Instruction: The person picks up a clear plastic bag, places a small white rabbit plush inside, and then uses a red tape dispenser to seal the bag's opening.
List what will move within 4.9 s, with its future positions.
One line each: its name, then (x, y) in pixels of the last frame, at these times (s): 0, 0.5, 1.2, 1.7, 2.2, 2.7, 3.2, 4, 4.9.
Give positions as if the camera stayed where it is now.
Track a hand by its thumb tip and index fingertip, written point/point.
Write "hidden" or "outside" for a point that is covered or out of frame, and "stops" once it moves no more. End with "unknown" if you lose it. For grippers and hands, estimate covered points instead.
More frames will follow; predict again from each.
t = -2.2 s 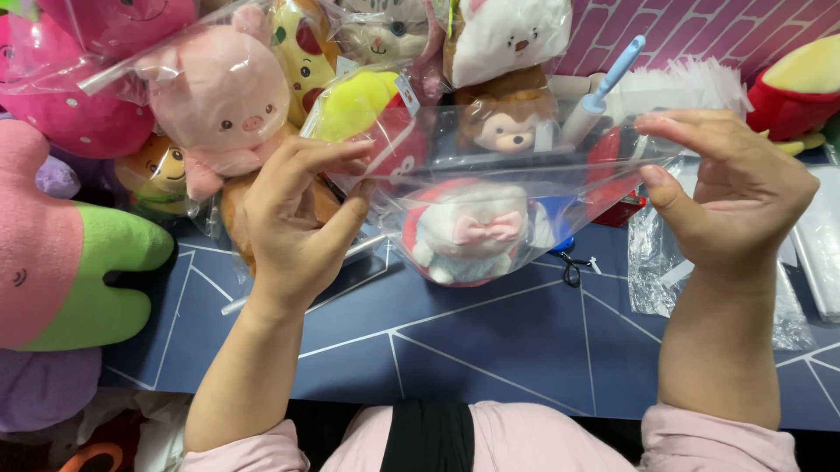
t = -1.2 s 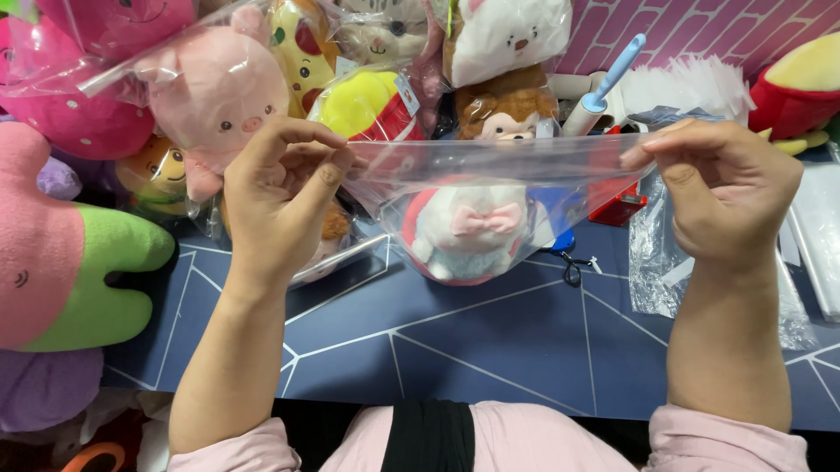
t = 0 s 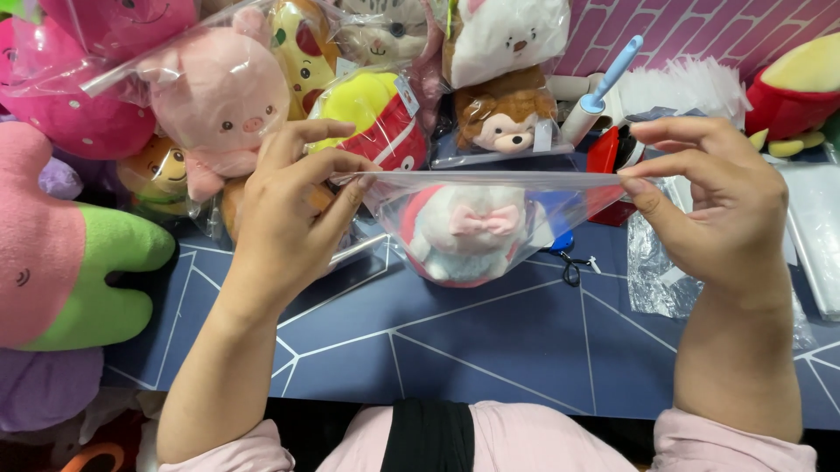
white rabbit plush with pink hat in clear plastic bag: (466, 227) (465, 222) (462, 226) (462, 228) (460, 218) (460, 211) (459, 209) (461, 207) (458, 216)
left hand: (368, 174)/(369, 171) (345, 156)/(355, 130) (341, 165)/(370, 157) (368, 185)/(373, 175) (365, 169)/(372, 163) (346, 188)/(344, 187) (341, 195)/(368, 195) (366, 186)/(374, 181) (346, 198)/(361, 203)
right hand: (625, 176)/(629, 172) (638, 162)/(647, 144) (640, 183)/(607, 168) (597, 182)/(591, 173) (601, 171)/(594, 162) (629, 189)/(618, 190) (624, 213)/(609, 199) (588, 193)/(588, 186) (618, 215)/(606, 212)

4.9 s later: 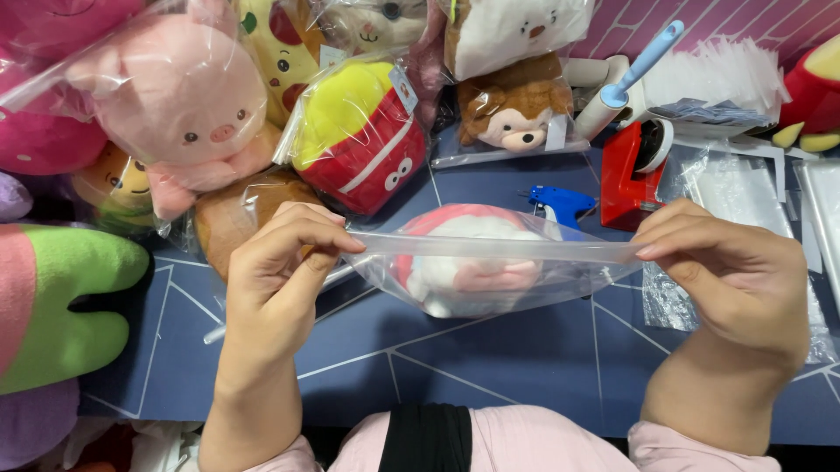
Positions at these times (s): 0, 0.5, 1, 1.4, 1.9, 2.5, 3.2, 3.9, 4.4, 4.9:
white rabbit plush with pink hat in clear plastic bag: (472, 260) (476, 267) (485, 278) (486, 277) (488, 279) (487, 288) (486, 287) (492, 287) (488, 253) (460, 255)
left hand: (337, 244)/(356, 249) (340, 263)/(370, 266) (390, 297)/(381, 272) (390, 290)/(390, 265) (386, 286)/(377, 280) (385, 313)/(386, 328) (357, 306)/(402, 306) (400, 313)/(395, 309) (376, 195)/(376, 201) (346, 216)/(349, 228)
right hand: (661, 257)/(646, 252) (659, 265)/(641, 273) (643, 284)/(617, 278) (623, 303)/(615, 272) (631, 295)/(619, 282) (650, 303)/(614, 290) (643, 284)/(606, 292) (622, 314)/(615, 298) (634, 209)/(633, 209) (658, 218)/(647, 220)

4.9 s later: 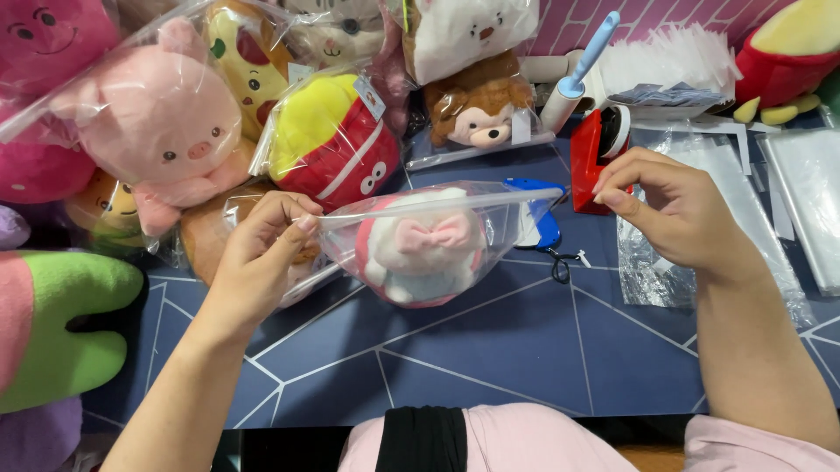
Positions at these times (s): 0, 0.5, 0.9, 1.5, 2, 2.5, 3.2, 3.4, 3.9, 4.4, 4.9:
left hand: (312, 216)/(318, 228) (321, 221)/(330, 230) (327, 221)/(334, 230) (326, 223)/(332, 235) (326, 226)/(335, 238) (325, 222)/(334, 240) (332, 225)/(338, 244) (334, 223)/(341, 243) (332, 227)/(338, 244) (336, 239)/(341, 260) (340, 244)/(345, 264)
right hand: (606, 195)/(598, 198) (630, 174)/(624, 185) (619, 177)/(612, 185) (623, 177)/(621, 180) (622, 190)/(624, 194) (616, 198)/(615, 200) (620, 200)/(624, 199) (621, 201)/(622, 199) (637, 205)/(637, 205) (542, 194)/(541, 201) (526, 194)/(526, 200)

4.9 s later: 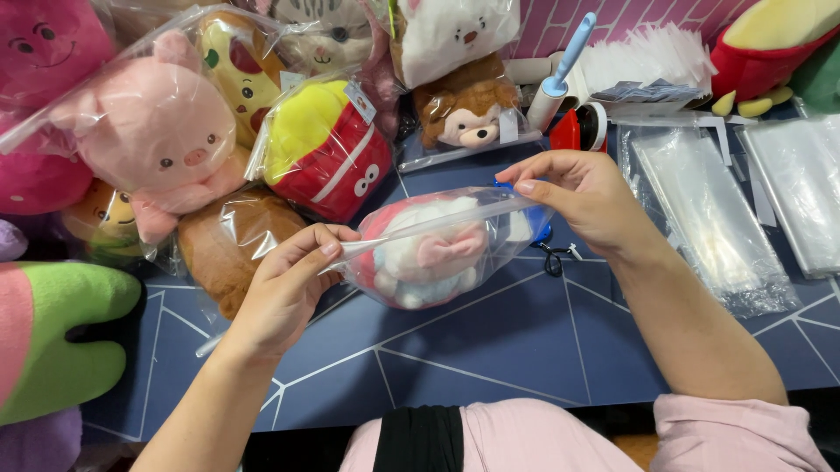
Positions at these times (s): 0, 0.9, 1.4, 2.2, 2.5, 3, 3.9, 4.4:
white rabbit plush with pink hat in clear plastic bag: (424, 249) (423, 250) (426, 250) (429, 253) (429, 252) (445, 250) stops
left hand: (339, 241)/(344, 260) (338, 244)/(345, 263) (337, 244)/(341, 265) (332, 240)/(337, 261) (333, 234)/(340, 253) (341, 225)/(340, 234) (343, 251)/(354, 267) (348, 235)/(352, 246)
right hand: (516, 186)/(517, 193) (510, 188)/(516, 188) (510, 207)/(503, 199) (513, 215)/(510, 220) (519, 225)/(512, 207) (532, 204)/(528, 205) (617, 170)/(609, 170) (618, 174)/(611, 176)

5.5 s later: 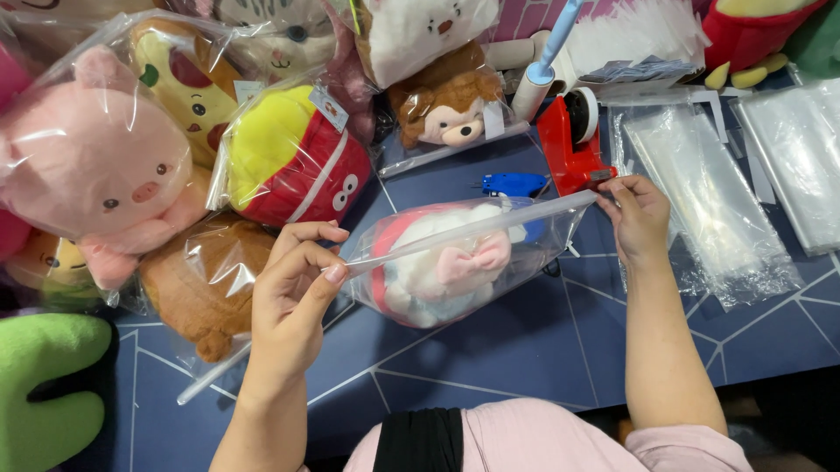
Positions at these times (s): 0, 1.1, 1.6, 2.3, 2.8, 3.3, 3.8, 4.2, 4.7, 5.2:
white rabbit plush with pink hat in clear plastic bag: (440, 265) (434, 259) (437, 259) (438, 261) (440, 260) (441, 260) (439, 259) (434, 265) (443, 290) (444, 307)
left hand: (340, 263)/(347, 276) (335, 264)/(343, 277) (337, 267)/(345, 280) (339, 269)/(347, 281) (342, 269)/(350, 280) (343, 271)/(351, 281) (341, 269)/(350, 281) (332, 271)/(340, 282) (373, 314)/(374, 322) (397, 339)/(397, 343)
right hand: (614, 181)/(610, 185) (601, 184)/(600, 188) (598, 182)/(599, 186) (604, 183)/(610, 186) (604, 184)/(609, 185) (604, 184)/(609, 185) (602, 194)/(603, 194) (629, 182)/(620, 184) (677, 177)/(656, 183) (537, 314)/(505, 302)

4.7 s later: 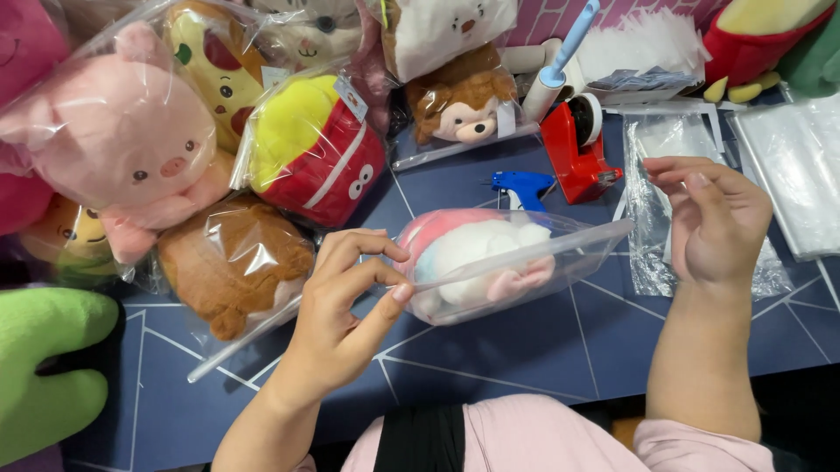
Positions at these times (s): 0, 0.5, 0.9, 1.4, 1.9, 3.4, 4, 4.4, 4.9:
white rabbit plush with pink hat in clear plastic bag: (472, 265) (474, 279) (469, 279) (457, 279) (452, 285) (450, 288) (446, 233) (443, 243) (446, 232)
left hand: (406, 284)/(404, 294) (430, 308)/(426, 314) (430, 308)/(426, 312) (416, 321)/(411, 315) (409, 332)/(408, 323) (397, 333)/(400, 326) (369, 312)/(378, 304) (406, 294)/(409, 260) (423, 278)/(406, 233)
right hand: (687, 174)/(666, 179) (566, 285)/(532, 276) (530, 307)/(495, 302) (509, 307)/(482, 294) (493, 315)/(461, 316) (479, 345)/(460, 282) (526, 275)/(517, 239) (506, 298)/(489, 282) (556, 245)/(555, 234)

